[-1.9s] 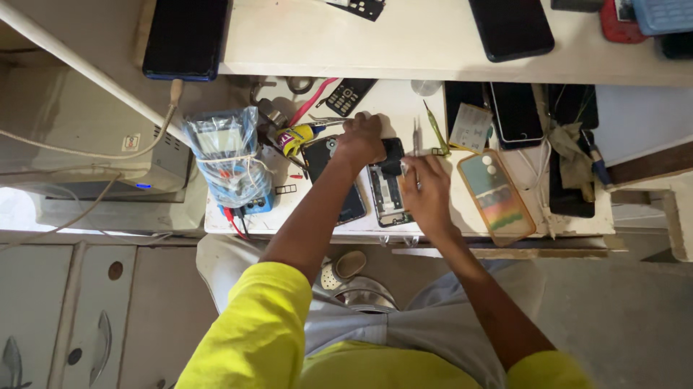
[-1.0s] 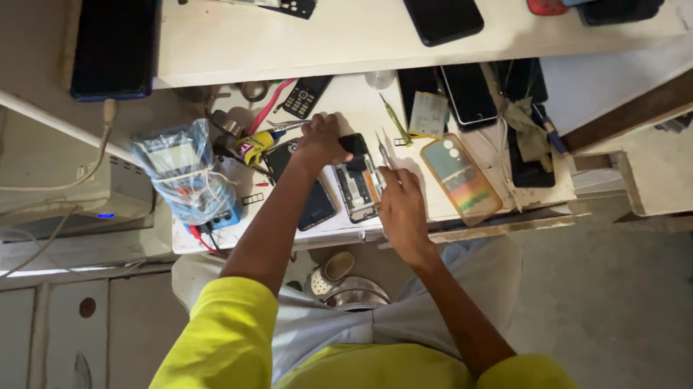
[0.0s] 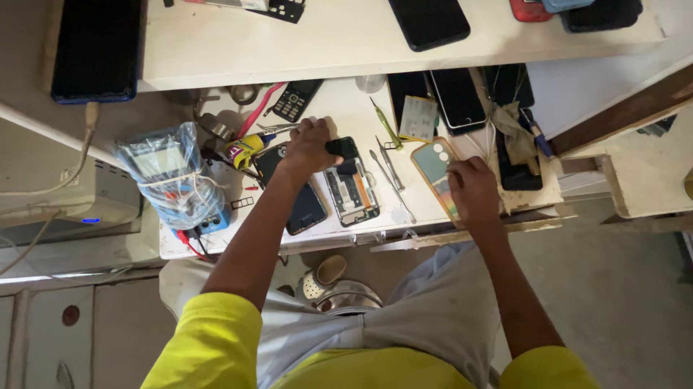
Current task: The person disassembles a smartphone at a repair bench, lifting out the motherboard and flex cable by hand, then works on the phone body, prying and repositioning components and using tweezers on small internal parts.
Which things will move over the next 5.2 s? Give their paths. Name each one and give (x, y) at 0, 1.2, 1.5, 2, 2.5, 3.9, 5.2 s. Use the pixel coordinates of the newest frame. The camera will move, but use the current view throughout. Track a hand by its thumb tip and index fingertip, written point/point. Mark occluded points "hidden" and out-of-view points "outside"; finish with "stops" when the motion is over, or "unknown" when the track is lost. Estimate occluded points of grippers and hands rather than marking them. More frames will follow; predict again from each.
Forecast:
left hand: (340, 162)/(322, 124) (343, 164)/(336, 136) stops
right hand: (454, 175)/(453, 169) (352, 164)/(353, 161) (345, 166)/(350, 164) (345, 170)/(345, 165) (350, 169)/(345, 160) (349, 167)/(348, 162) (350, 166)/(351, 161)

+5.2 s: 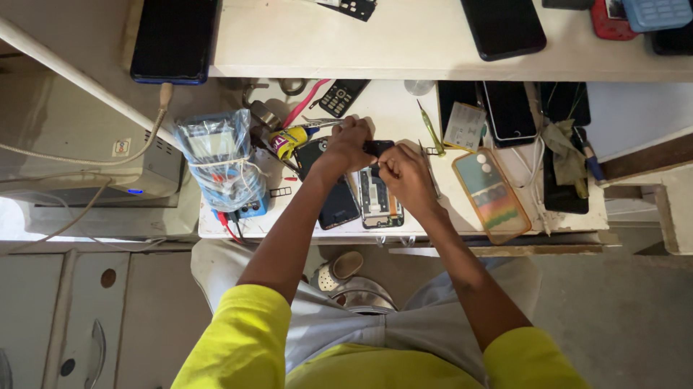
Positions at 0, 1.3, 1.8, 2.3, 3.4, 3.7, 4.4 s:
metal tweezers: (430, 170) (430, 170) (430, 170) (430, 170) (427, 169) (434, 162) (406, 150)
right hand: (383, 167)/(385, 162) (384, 179)/(377, 165) (390, 176)/(380, 162) (390, 176)/(380, 161) (428, 186)/(442, 189) (444, 166)/(450, 169) (414, 143)/(415, 141)

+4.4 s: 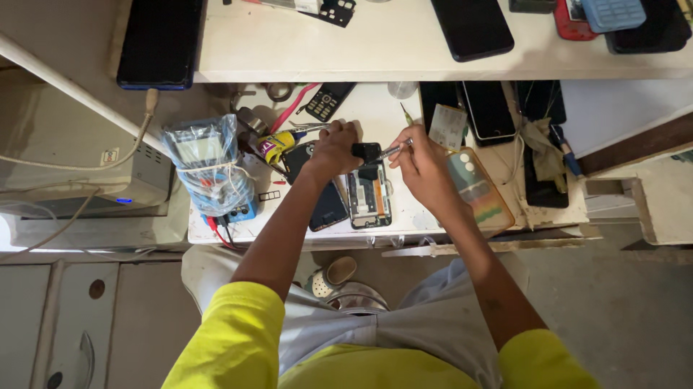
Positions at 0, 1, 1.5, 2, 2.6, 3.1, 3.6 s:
metal tweezers: (391, 151) (382, 153) (382, 154) (381, 155) (376, 150) hidden hidden
right hand: (400, 146)/(401, 143) (392, 146)/(391, 144) (393, 146)/(392, 143) (393, 148)/(392, 144) (373, 149)/(382, 141) (357, 149)/(364, 142) (368, 145)/(376, 148)

